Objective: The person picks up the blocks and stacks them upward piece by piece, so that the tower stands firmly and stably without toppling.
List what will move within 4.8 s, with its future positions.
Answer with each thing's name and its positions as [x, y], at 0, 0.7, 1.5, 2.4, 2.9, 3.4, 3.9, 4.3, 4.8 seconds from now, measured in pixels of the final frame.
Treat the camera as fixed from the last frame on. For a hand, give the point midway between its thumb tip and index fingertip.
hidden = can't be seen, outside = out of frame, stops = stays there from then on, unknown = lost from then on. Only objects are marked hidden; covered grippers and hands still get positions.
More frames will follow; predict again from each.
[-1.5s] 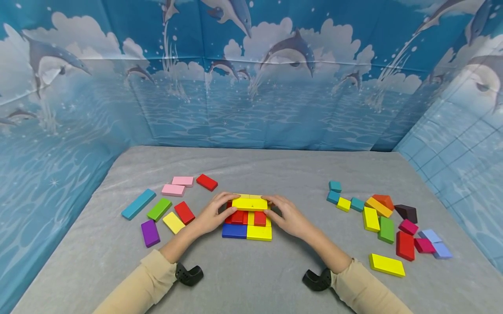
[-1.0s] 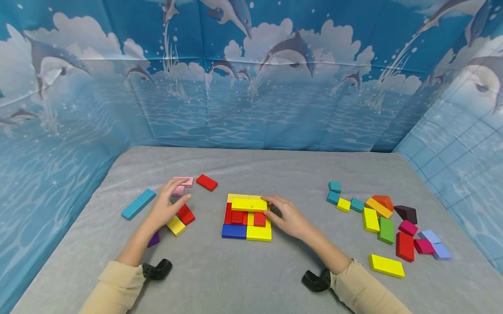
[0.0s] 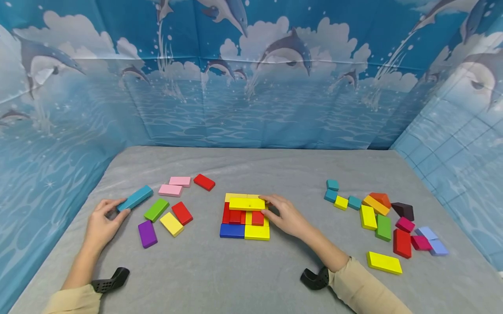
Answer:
long blue block: [135, 199] [221, 205] [245, 215] stops
red block: [204, 181] [204, 181] [204, 181] [204, 181] [204, 181] [204, 181] [206, 183] [226, 186] [250, 206]
left hand: [136, 205] [219, 208] [244, 219] [244, 211] [244, 210] [220, 182] [217, 184] [236, 191] [259, 210]

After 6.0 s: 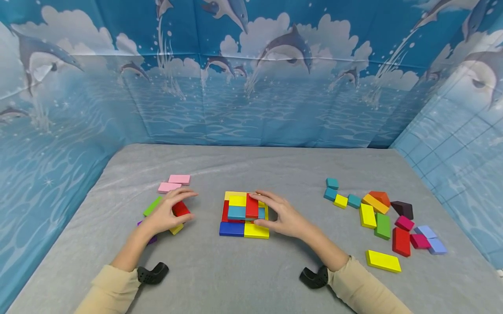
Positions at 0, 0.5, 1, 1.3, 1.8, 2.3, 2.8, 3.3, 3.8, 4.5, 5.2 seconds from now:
red block: [181, 209] [183, 211] [195, 206] [221, 203] [241, 206] stops
pale yellow block: [176, 229] [176, 229] [176, 229] [176, 229] [176, 229] [176, 229] [176, 229] [176, 229] [175, 223] [217, 197] [247, 195]
left hand: [204, 206] [195, 212] [206, 207] [231, 205] [250, 207] [252, 208] [224, 204] [182, 220] [180, 223] [222, 199] [252, 195]

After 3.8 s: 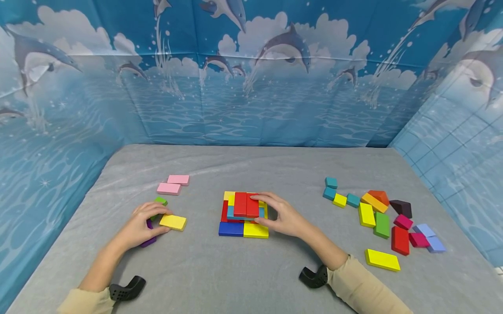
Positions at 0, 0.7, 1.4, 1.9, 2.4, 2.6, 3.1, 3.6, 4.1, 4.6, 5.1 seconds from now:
pale yellow block: [173, 222] [215, 196] [245, 195] stops
purple block: [148, 237] [148, 237] [148, 237] [148, 237] [148, 237] [148, 237] [143, 234] [150, 232] [177, 217] [233, 206] [244, 207]
left hand: [179, 223] [221, 199] [251, 195] [251, 195] [202, 200] [174, 211] [151, 232] [157, 230] [183, 217] [237, 207] [249, 209]

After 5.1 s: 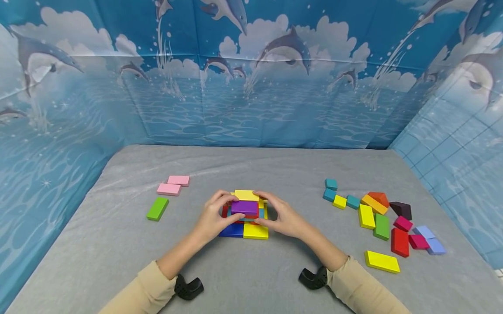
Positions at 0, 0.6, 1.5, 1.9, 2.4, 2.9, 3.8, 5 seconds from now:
green block: [158, 208] [158, 208] [158, 208] [158, 208] [162, 206] [210, 187] [246, 191] [246, 192]
left hand: [250, 210] [253, 211] [199, 202] [165, 213] [166, 211] [211, 193] [247, 194] [250, 201]

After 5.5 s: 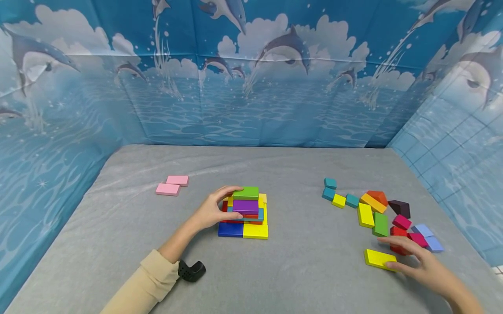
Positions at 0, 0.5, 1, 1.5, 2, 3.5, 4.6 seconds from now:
bright yellow block: [381, 260] [378, 255] [321, 210] [259, 204] [247, 204] stops
orange-yellow block: [373, 203] [373, 203] [373, 203] [373, 203] [373, 203] [373, 203] [347, 186]
right hand: [389, 251] [388, 256] [332, 213] [271, 206] [260, 207] [379, 198] [358, 189]

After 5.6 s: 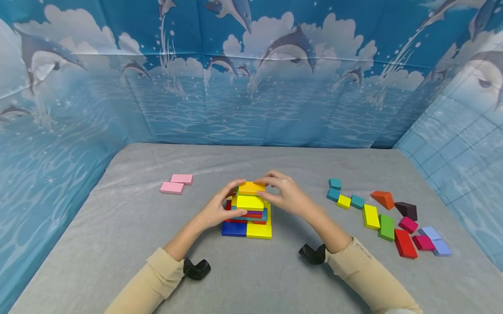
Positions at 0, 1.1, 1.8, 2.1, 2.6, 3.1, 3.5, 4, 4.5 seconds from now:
bright yellow block: [371, 216] [371, 216] [370, 216] [374, 209] [305, 188] [255, 199] [250, 200] stops
right hand: [264, 189] [359, 196] [375, 217] [382, 211] [320, 195] [270, 204] [265, 205] [264, 199] [265, 196]

